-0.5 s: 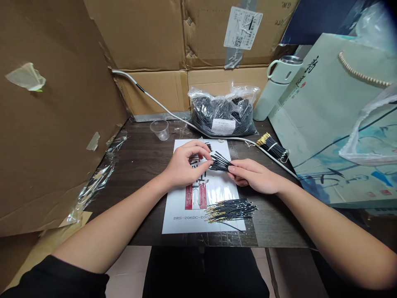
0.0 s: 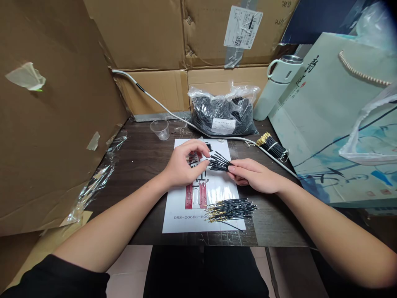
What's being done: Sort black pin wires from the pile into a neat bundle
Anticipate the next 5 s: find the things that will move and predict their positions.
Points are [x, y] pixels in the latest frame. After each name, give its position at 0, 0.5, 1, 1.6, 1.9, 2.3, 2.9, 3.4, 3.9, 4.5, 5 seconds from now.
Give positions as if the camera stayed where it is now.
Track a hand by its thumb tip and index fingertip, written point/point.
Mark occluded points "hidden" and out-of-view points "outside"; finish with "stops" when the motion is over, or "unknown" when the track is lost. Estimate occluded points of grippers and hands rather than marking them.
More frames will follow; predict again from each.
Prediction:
small loose bunch of black wires: [220, 163] [220, 166] [219, 164] [225, 153] [227, 150] [224, 155] [226, 164] hidden hidden hidden hidden
banded bundle of black wires: [207, 147] [207, 147] [207, 147] [207, 147] [204, 150] [209, 154] [217, 163] [217, 161] [221, 154] [199, 145] [197, 145]
left hand: [210, 161]/[209, 159] [214, 159]/[213, 159] [208, 157]/[209, 149] [204, 158]/[200, 136] [204, 156]/[203, 142] [213, 161]/[212, 144] [216, 170]/[223, 152] [219, 171]/[219, 148] [217, 164]/[221, 151] [207, 155]/[203, 138] [204, 153]/[198, 136]
right hand: [227, 168]/[235, 181] [225, 171]/[234, 184] [226, 168]/[236, 182] [229, 159]/[242, 171] [231, 156]/[241, 168] [228, 160]/[238, 171] [226, 168]/[238, 180] [229, 166]/[227, 155] [234, 157]/[235, 134] [227, 166]/[227, 148] [225, 171]/[222, 154]

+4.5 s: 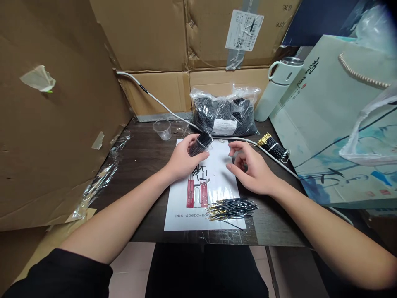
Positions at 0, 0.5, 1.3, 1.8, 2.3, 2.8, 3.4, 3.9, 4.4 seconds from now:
left hand: [209, 154]/[204, 138] [205, 153]/[200, 136] [195, 151]/[197, 140] [204, 166]/[204, 169] [209, 156]/[208, 158] [211, 157]/[210, 158] [216, 157]/[212, 155] [216, 158]/[213, 158] [215, 161]/[215, 161]
right hand: [228, 166]/[227, 148] [226, 171]/[223, 154] [230, 208]/[232, 203] [228, 193]/[233, 196] [235, 159]/[238, 163] [236, 160]/[238, 162] [237, 158]/[236, 161] [238, 158]/[237, 162] [236, 160]/[235, 164]

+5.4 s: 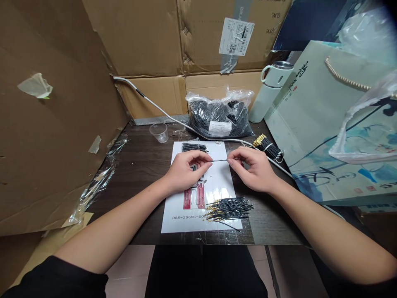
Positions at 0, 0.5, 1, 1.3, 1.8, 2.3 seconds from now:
left hand: [212, 165]/[212, 162] [212, 165]/[211, 161] [194, 162]/[194, 163] [191, 162]/[193, 163] [191, 165]/[193, 167] [205, 168]/[205, 168]
right hand: [230, 160]/[230, 164] [230, 161]/[229, 164] [230, 160]/[229, 161] [227, 172]/[227, 172] [230, 196]/[230, 202] [224, 187]/[226, 193]

